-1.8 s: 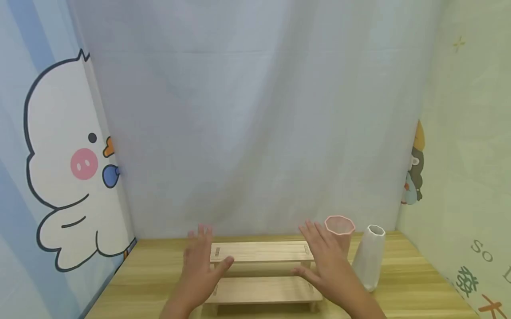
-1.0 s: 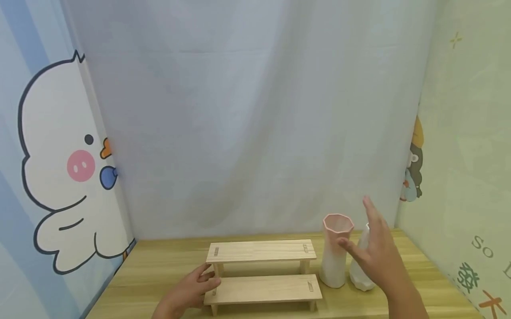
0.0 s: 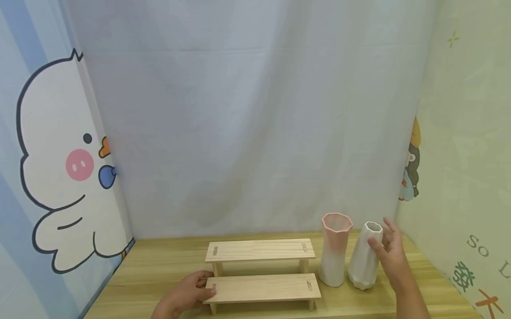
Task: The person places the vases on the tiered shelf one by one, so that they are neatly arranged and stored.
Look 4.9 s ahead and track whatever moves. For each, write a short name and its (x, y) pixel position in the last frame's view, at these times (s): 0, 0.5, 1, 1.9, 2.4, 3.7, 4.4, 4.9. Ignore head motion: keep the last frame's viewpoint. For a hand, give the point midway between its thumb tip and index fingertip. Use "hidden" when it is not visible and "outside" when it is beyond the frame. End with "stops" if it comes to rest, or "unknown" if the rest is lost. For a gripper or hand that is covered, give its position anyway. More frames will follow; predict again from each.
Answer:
white ceramic vase: (366, 256) (366, 256) (365, 256) (379, 245) (376, 243) (307, 263) (277, 269) (257, 262)
right hand: (368, 222) (354, 228) (352, 230) (365, 222) (361, 219) (293, 239) (263, 243) (244, 237)

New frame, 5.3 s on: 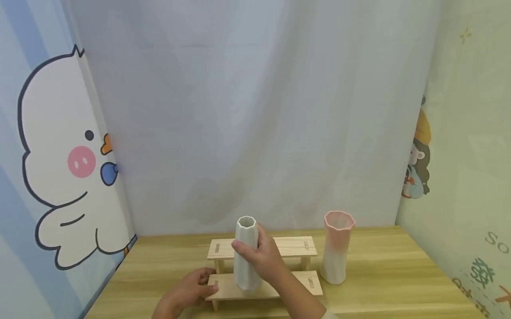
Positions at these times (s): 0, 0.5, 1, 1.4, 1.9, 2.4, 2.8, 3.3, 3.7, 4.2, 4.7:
white ceramic vase: (247, 253) (237, 254) (230, 255) stops
right hand: (235, 230) (226, 230) (220, 232) (219, 232) (220, 232) (220, 233) (221, 232) (233, 231) (251, 238) (273, 236) (285, 233)

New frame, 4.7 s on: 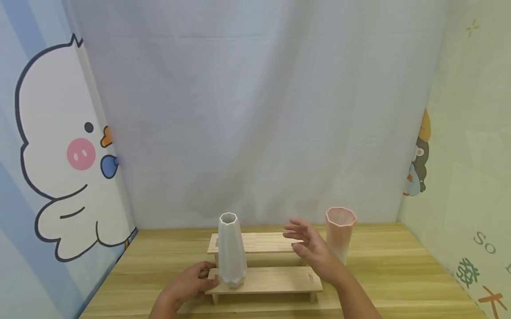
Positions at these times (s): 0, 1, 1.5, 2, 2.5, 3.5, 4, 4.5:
right hand: (286, 228) (322, 232) (351, 227) (367, 218) (356, 216) (326, 225) (325, 225) (333, 223)

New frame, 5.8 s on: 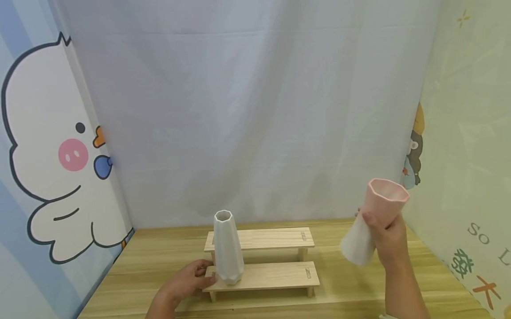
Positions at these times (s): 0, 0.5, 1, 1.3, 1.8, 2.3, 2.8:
pink and white vase: (372, 223) (356, 223) (325, 230) (313, 234) (301, 238) (294, 243) (292, 244)
right hand: (358, 204) (341, 205) (313, 211) (302, 216) (289, 221) (283, 223) (280, 226)

